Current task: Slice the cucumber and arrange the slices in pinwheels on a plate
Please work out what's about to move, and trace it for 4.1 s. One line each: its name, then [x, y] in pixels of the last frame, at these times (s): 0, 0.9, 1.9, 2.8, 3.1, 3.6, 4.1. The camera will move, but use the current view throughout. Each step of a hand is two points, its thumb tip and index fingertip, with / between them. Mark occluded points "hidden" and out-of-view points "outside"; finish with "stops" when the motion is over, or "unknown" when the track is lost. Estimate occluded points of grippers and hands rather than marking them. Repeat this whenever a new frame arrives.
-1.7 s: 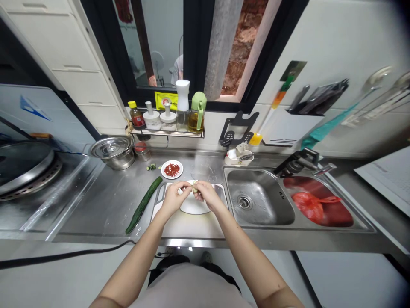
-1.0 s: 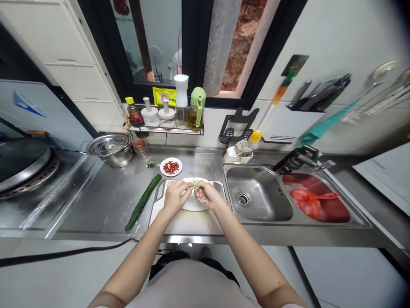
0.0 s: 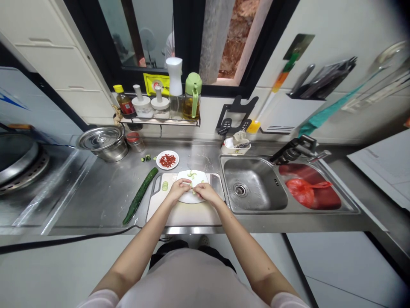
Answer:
thin cucumber slice: [192, 190] [192, 196] stops
left hand: [193, 186]/[191, 183] [188, 195]/[191, 190] stops
right hand: [194, 188]/[197, 193] [194, 198]/[194, 199] stops

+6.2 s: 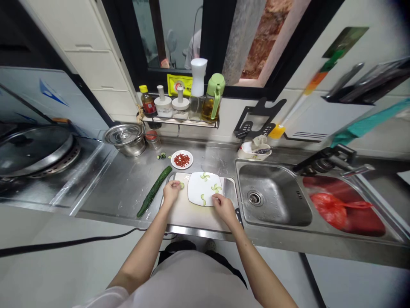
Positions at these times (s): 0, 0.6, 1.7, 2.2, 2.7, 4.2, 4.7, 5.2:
thin cucumber slice: [189, 184] [202, 181] [204, 181] [205, 183] [206, 185] [204, 190] [203, 195] [204, 199]
right hand: [214, 197]/[211, 198] [202, 182]/[202, 184] [204, 182]/[205, 185] [207, 183]/[207, 185] [207, 183]/[207, 185] [206, 188]/[206, 191] [203, 193]/[208, 198] [207, 198]/[207, 198]

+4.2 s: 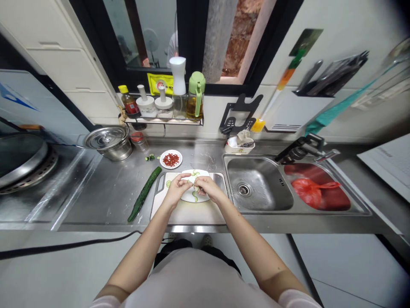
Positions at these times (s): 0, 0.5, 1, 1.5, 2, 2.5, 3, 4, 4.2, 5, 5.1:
thin cucumber slice: [193, 186] [194, 191] [195, 195] stops
left hand: [194, 183]/[192, 175] [192, 190]/[192, 189] [191, 195]/[193, 195] [191, 195]/[193, 196] [192, 193]/[191, 193] stops
right hand: [196, 184]/[195, 187] [194, 189]/[199, 193] [198, 194]/[199, 194] [199, 194]/[198, 194] [200, 193]/[201, 193] [201, 195]/[202, 193] [200, 195]/[202, 192] [200, 194]/[203, 192] [201, 191]/[204, 193] [214, 191]/[214, 195] [215, 191]/[215, 195]

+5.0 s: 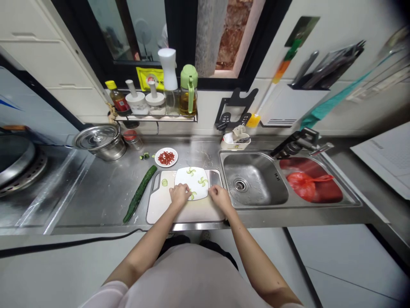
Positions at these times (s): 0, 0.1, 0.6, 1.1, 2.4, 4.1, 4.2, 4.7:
thin cucumber slice: [165, 183] [165, 183] [165, 183] [165, 183] [165, 183] hidden [169, 179] [181, 176]
left hand: [190, 191]/[188, 192] [190, 191]/[188, 192] [190, 192]/[188, 193] [188, 193]/[189, 193] [174, 190]/[176, 186] unknown
right hand: [210, 188]/[210, 192] [211, 188]/[211, 192] [200, 194]/[198, 194] [196, 195]/[194, 196] unknown

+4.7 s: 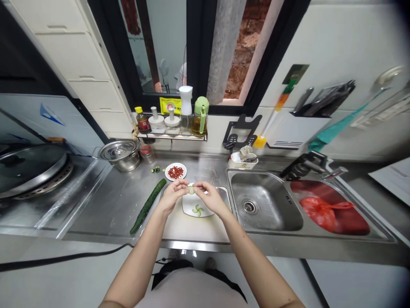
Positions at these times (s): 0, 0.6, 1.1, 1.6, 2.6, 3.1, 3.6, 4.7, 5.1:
thin cucumber slice: [191, 189] [193, 187] [194, 187] [193, 188] [194, 190] [190, 192] [189, 195] stops
left hand: [190, 190]/[188, 184] [193, 188]/[190, 185] [193, 189]/[192, 183] [192, 188]/[193, 186] [191, 190]/[192, 188] [190, 189]/[188, 185] [189, 192]/[187, 186] [185, 197]/[188, 194] [185, 196]/[189, 194]
right hand: [195, 188]/[193, 188] [193, 187]/[195, 190] [194, 187]/[197, 193] [194, 187]/[195, 190] [195, 190]/[195, 190] [192, 191]/[192, 193] [191, 194]/[191, 196] [190, 198]/[189, 199] [190, 198]/[190, 198]

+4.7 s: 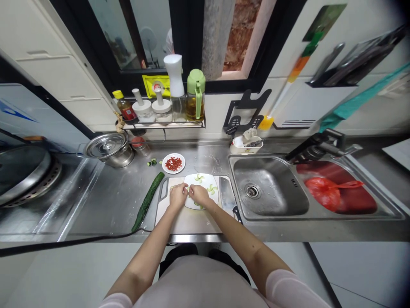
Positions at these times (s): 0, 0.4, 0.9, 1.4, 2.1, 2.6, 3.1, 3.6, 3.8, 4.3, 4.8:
thin cucumber slice: hidden hidden hidden hidden hidden hidden hidden hidden [172, 188] [173, 188] [182, 183]
left hand: [185, 190]/[188, 186] [186, 189]/[189, 187] [187, 190]/[189, 187] [187, 189]/[188, 187] [187, 190]/[188, 187] [187, 189]/[188, 187] [187, 189]/[188, 187] [173, 186]/[174, 181] [167, 189]/[167, 184] [172, 189]/[171, 187] [181, 182]/[180, 180]
right hand: [191, 191]/[190, 191] [191, 192]/[191, 191] [188, 203]/[184, 205] [192, 196]/[190, 196] [191, 193]/[189, 192] [191, 193]/[189, 192] [191, 193]/[189, 192] [195, 190]/[192, 189] [200, 190]/[197, 188] [210, 197]/[207, 197] [208, 193]/[204, 191]

